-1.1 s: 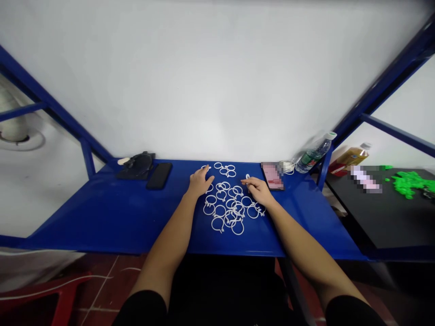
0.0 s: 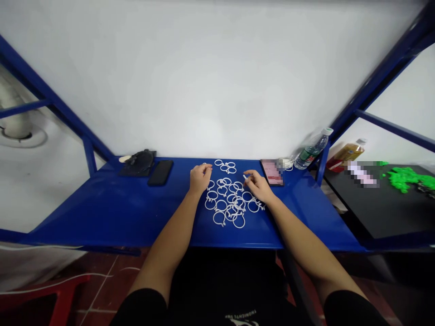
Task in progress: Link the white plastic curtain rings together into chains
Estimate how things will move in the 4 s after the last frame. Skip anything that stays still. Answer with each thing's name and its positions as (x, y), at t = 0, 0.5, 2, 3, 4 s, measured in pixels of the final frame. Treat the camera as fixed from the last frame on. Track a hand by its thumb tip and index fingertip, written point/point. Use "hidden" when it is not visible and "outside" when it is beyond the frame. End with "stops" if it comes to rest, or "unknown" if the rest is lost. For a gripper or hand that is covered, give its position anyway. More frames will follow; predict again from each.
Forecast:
white plastic curtain ring: (245, 177) (243, 178) (248, 168) (243, 175) hidden
white plastic curtain ring: (224, 168) (224, 168) (223, 174) stops
left hand: (208, 167)/(212, 166) (207, 170)/(213, 170) (219, 177)/(226, 170) (228, 179)/(229, 174) (229, 176)/(226, 174)
right hand: (247, 180)/(243, 174) (243, 183)/(240, 180) (245, 163)/(246, 163) (240, 175)/(239, 170) (239, 177)/(232, 172)

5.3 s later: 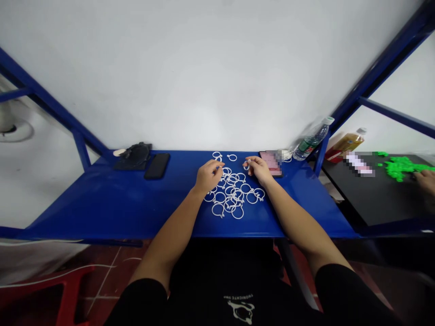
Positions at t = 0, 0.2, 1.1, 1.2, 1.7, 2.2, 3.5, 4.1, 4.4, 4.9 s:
white plastic curtain ring: (219, 159) (219, 159) (225, 169) (226, 170) hidden hidden hidden hidden hidden hidden
white plastic curtain ring: (246, 166) (246, 165) (246, 163) (247, 162) (236, 171) hidden hidden hidden hidden hidden
white plastic curtain ring: hidden hidden hidden hidden hidden hidden (228, 173) (237, 168) (238, 168) (241, 168)
left hand: (219, 167)/(224, 165) (218, 168)/(224, 165) (218, 169)/(225, 171) (217, 169)/(224, 172) (216, 169)/(225, 164) (224, 175)/(230, 173) (227, 173)/(229, 171) (219, 163)/(217, 162) (222, 163)/(215, 165) (218, 161)/(215, 159)
right hand: (247, 160)/(247, 159) (248, 160)/(248, 160) (252, 163)/(249, 163) (253, 162)/(249, 158) (238, 172)/(233, 162) (228, 157)/(227, 151) (230, 179)/(230, 178) (237, 166)/(238, 164) (239, 167)/(238, 162) (244, 164)/(244, 161)

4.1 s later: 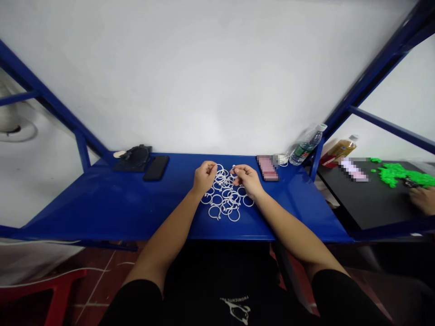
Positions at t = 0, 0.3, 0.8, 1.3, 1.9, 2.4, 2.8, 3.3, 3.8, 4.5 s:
white plastic curtain ring: (234, 171) (234, 171) (238, 172) (238, 170) (243, 166) (234, 169) hidden hidden hidden hidden
left hand: (216, 166)/(215, 165) (219, 166)/(213, 168) (216, 164)/(213, 162) (213, 168)/(219, 163) (207, 170)/(213, 172) (213, 169)/(216, 166) (220, 173)/(222, 170) (228, 196)/(228, 177) (226, 204)/(225, 176) (229, 183)/(227, 171)
right hand: (234, 170)/(234, 167) (235, 170)/(235, 165) (241, 167)/(240, 165) (247, 170)/(247, 169) (247, 164)/(246, 164) (228, 179)/(224, 173) (231, 176)/(226, 171) (234, 209)/(231, 178) (227, 205)/(224, 176) (224, 192)/(224, 174)

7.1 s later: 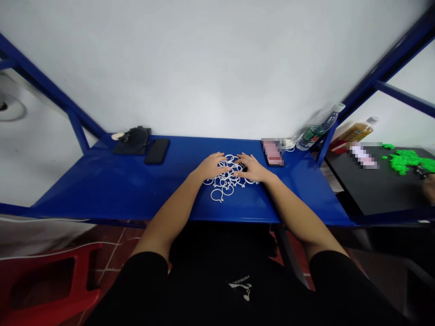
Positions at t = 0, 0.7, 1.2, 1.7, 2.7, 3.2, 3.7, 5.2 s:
white plastic curtain ring: hidden hidden hidden hidden (231, 161) (230, 156) (234, 157) (244, 154)
left hand: (230, 169)/(228, 159) (230, 168)/(229, 159) (230, 169)/(230, 160) (230, 168)/(230, 160) (230, 169)/(232, 165) (231, 163)/(231, 162) (235, 161)/(234, 163) (229, 161)/(230, 160)
right hand: (233, 175)/(233, 163) (233, 175)/(232, 162) (234, 175)/(232, 164) (233, 176)/(231, 163) (233, 176)/(231, 164) (234, 170)/(230, 161) (235, 166)/(232, 161) (245, 150)/(242, 148)

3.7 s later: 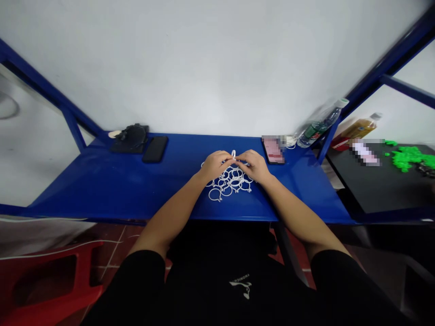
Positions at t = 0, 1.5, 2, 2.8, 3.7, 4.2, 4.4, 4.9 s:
white plastic curtain ring: (234, 155) (243, 152) (230, 144) stops
white plastic curtain ring: hidden hidden hidden hidden (235, 160) (234, 160) (234, 160) (245, 153)
left hand: (234, 160)/(234, 161) (229, 159)/(229, 158) (232, 169)/(233, 167) (229, 167)/(229, 168) (234, 161)/(235, 158) stops
right hand: (234, 164)/(232, 160) (245, 148)/(242, 146) (237, 157)/(233, 156) (254, 160)/(248, 156) (238, 160)/(235, 160) (237, 161)/(233, 161) (237, 160)/(234, 161) (246, 154)/(241, 152)

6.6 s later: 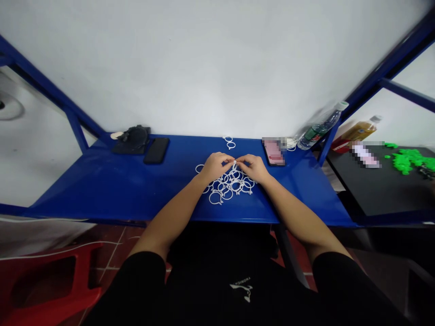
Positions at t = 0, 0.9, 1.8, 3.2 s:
white plastic curtain ring: (235, 164) (235, 161) (224, 152) hidden

